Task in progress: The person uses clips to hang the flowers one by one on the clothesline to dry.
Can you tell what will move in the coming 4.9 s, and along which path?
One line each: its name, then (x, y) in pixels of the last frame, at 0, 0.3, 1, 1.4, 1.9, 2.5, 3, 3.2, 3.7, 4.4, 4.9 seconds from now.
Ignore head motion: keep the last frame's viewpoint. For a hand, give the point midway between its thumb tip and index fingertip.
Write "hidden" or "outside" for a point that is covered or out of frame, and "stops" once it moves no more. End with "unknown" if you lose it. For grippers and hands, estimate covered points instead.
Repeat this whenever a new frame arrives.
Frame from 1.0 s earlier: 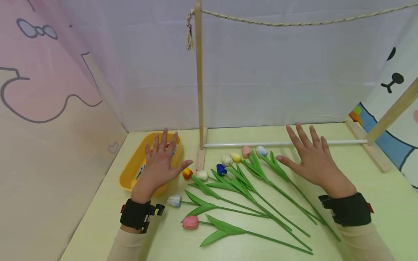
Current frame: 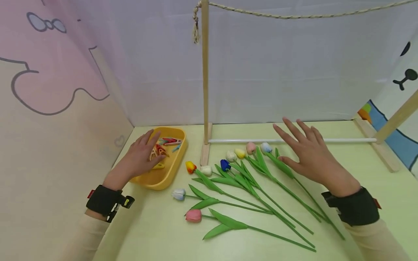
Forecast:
yellow clip: (157, 166) (157, 166) (157, 166) (158, 166) (169, 160) (188, 150) (227, 166) (232, 166) (235, 168) (243, 167) (253, 162)
left hand: (161, 145) (161, 153) (164, 159) (160, 164) (161, 165) (190, 152) (223, 164) (228, 166) (229, 170) (235, 180) (245, 223)
right hand: (278, 144) (273, 144) (271, 146) (261, 149) (257, 155) (251, 158) (241, 169) (238, 174) (239, 170) (247, 168) (257, 163)

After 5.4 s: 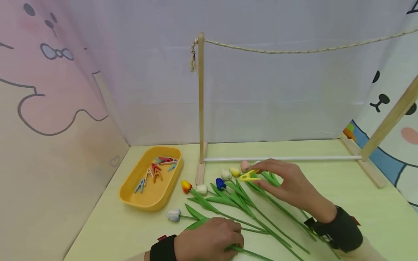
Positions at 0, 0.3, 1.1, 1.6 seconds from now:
deep pink tulip: (235, 248) (235, 231) (227, 160) hidden
yellow clip: (250, 176) (257, 169) (286, 126) hidden
left hand: (239, 252) (237, 235) (229, 165) unknown
right hand: (254, 177) (260, 171) (290, 127) unknown

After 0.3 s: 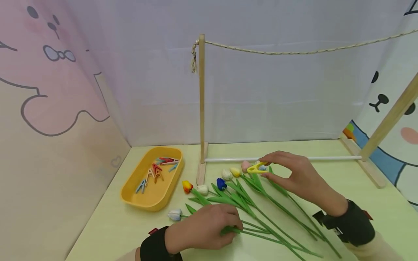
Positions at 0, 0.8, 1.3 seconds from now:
deep pink tulip: (236, 231) (228, 159) hidden
yellow clip: (257, 168) (286, 125) hidden
left hand: (238, 234) (230, 165) unknown
right hand: (261, 170) (290, 127) unknown

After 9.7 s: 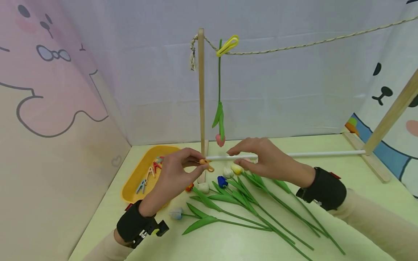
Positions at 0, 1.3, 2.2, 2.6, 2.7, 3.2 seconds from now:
pale blue and white tulip: (217, 220) (217, 220) (218, 222) (220, 221) (219, 220) (220, 193)
orange clip: hidden (238, 162) (246, 158) (248, 157) (249, 154) (253, 144)

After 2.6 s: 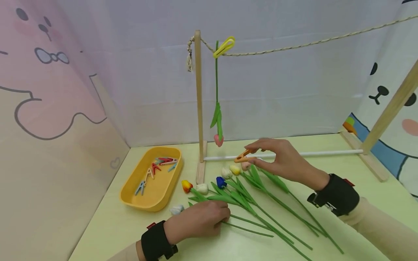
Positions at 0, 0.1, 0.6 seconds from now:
pale blue and white tulip: (218, 220) (217, 219) (218, 192)
orange clip: (245, 157) (246, 154) (250, 144)
left hand: (220, 222) (220, 221) (220, 198)
right hand: (248, 156) (249, 155) (255, 146)

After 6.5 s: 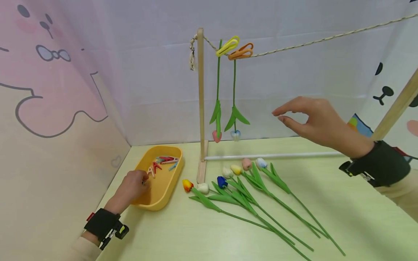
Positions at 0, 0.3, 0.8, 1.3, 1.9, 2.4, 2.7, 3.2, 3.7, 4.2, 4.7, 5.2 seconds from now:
light blue clip: hidden (144, 182) hidden hidden (169, 168) (203, 176) (219, 178) (229, 177) (234, 174) (243, 172) (246, 172) (250, 166)
left hand: (146, 184) (144, 184) (144, 184) (145, 186) (172, 168) (200, 173) (214, 175) (223, 180) (225, 185) (232, 215) (229, 218) (230, 208)
right hand: (278, 118) (276, 123) (274, 130) (273, 139) (260, 152) (246, 167) (236, 175) (232, 181) (238, 173) (246, 171) (248, 171) (254, 165)

